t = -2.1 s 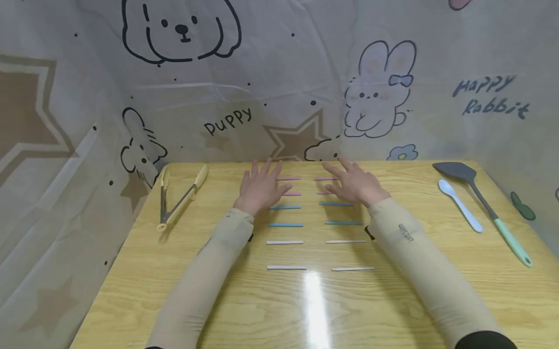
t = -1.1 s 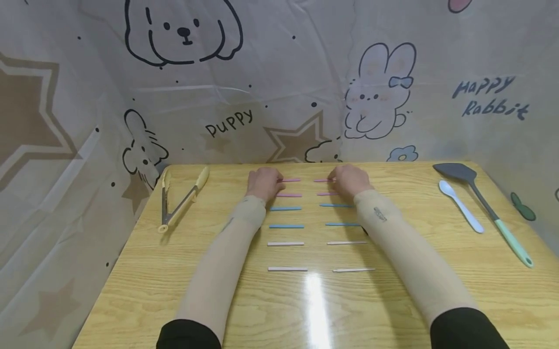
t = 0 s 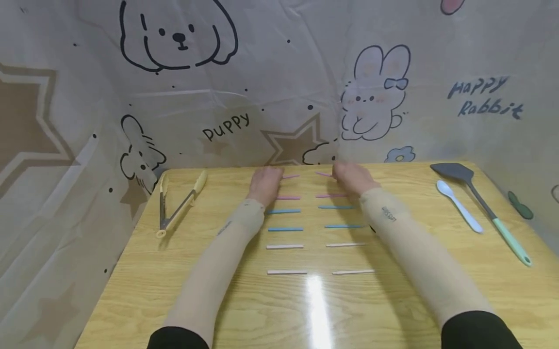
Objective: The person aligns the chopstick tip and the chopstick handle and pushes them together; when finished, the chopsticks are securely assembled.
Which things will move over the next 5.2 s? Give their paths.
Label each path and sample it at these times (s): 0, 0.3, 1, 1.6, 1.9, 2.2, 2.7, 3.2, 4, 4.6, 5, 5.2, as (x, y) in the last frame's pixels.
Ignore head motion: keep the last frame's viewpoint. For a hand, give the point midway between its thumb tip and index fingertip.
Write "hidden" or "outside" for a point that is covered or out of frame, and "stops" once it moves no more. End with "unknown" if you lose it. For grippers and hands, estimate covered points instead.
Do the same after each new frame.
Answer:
pink chopstick handle: (286, 176) (286, 171) (287, 182) (288, 186) (287, 185) (289, 186) (291, 190) (290, 189) (290, 188) (289, 189) stops
pink chopstick tip: (328, 175) (330, 172) (327, 180) (320, 183) (319, 183) (320, 184) (320, 185) (319, 185) (317, 185) (314, 187) stops
left hand: (276, 180) (277, 175) (276, 184) (278, 187) (277, 188) (278, 188) (279, 190) (277, 191) (280, 191) (280, 192) (276, 191) (275, 190)
right hand: (334, 178) (335, 174) (332, 182) (326, 185) stops

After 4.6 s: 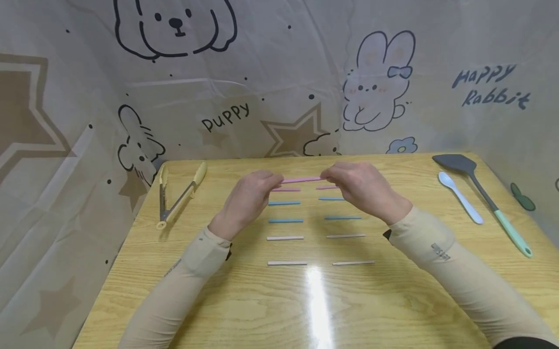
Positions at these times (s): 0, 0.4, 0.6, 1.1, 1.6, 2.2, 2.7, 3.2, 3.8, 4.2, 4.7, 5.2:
pink chopstick handle: (290, 180) (287, 179) (286, 179) (286, 180) (285, 192) (260, 193) (224, 217) (215, 232) stops
pink chopstick tip: (315, 178) (313, 177) (312, 177) (311, 177) (297, 182) (279, 173) (240, 185) (228, 200) stops
left hand: (281, 183) (277, 182) (275, 181) (278, 184) (291, 189) (264, 192) (234, 201) (225, 212) (224, 215) (226, 213) (252, 196) (285, 190)
right hand: (326, 179) (326, 175) (325, 175) (323, 177) (310, 177) (306, 170) (317, 173) (322, 178) (322, 187) stops

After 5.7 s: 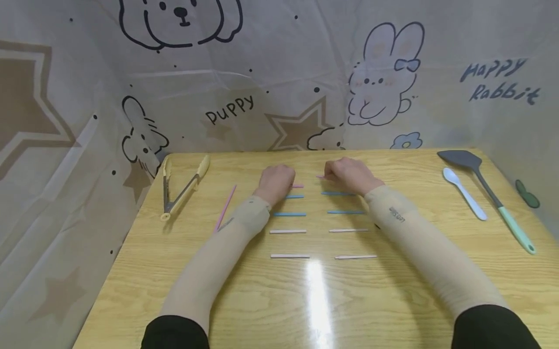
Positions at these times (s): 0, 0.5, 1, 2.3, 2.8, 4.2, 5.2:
pink chopstick handle: (295, 186) (289, 175) (286, 167) (295, 166) stops
pink chopstick tip: (324, 177) (321, 173) (324, 167) (314, 166) (314, 167) (311, 169) (306, 169)
left hand: (288, 183) (281, 177) (282, 167) (291, 168) (292, 169) (291, 170) (288, 170)
right hand: (325, 177) (321, 174) (322, 169) (317, 168) (316, 168) (313, 169) (310, 169)

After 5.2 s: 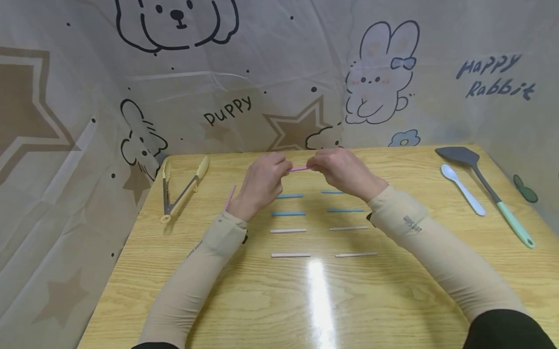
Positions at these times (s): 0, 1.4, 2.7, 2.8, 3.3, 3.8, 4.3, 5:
pink chopstick handle: (293, 170) (288, 180) (230, 222) (230, 222) (227, 223) (228, 223) (229, 225) hidden
pink chopstick tip: (305, 168) (303, 172) (244, 189) (243, 189) (237, 188) (236, 188) (237, 189) hidden
blue chopstick tip: (335, 192) (335, 192) (335, 192) (335, 192) (335, 192) (331, 190) (330, 191) (328, 184)
left hand: (287, 170) (288, 181) (238, 202) (237, 201) (234, 200) (233, 199) (232, 198) (259, 191)
right hand: (309, 168) (304, 172) (325, 178) (326, 179) (329, 187) (328, 192) (330, 193) (328, 184)

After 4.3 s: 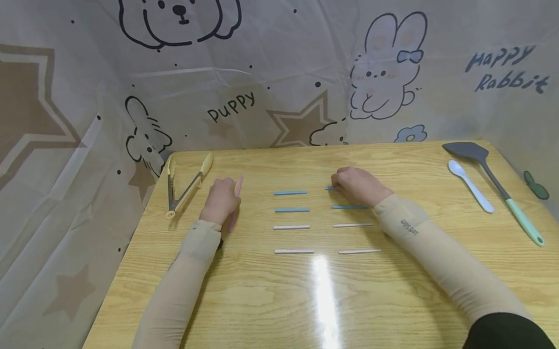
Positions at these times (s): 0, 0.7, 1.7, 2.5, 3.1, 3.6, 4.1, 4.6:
pink chopstick handle: (232, 221) hidden (237, 210) (237, 210) hidden hidden hidden hidden
blue chopstick handle: (291, 193) (291, 193) (299, 192) (296, 181) (297, 178) stops
blue chopstick tip: (333, 187) (330, 180) (320, 177) (324, 175) (323, 174) (318, 176) stops
left hand: (236, 194) (263, 187) (292, 190) (289, 183) (292, 179) stops
right hand: (334, 189) (332, 180) (321, 179) (325, 177) (324, 176) stops

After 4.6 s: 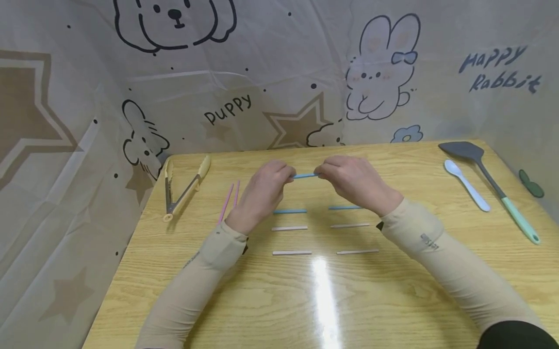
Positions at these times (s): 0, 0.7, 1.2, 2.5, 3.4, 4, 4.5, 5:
blue chopstick handle: (296, 176) (297, 177) (293, 182) (244, 213) (244, 220) stops
blue chopstick tip: (312, 174) (310, 175) (306, 179) (257, 178) (249, 191) stops
left hand: (292, 178) (290, 178) (291, 184) (246, 196) (244, 202) (245, 203) (252, 198) (288, 204)
right hand: (317, 175) (317, 173) (313, 177) (323, 188) (330, 199) (337, 206) stops

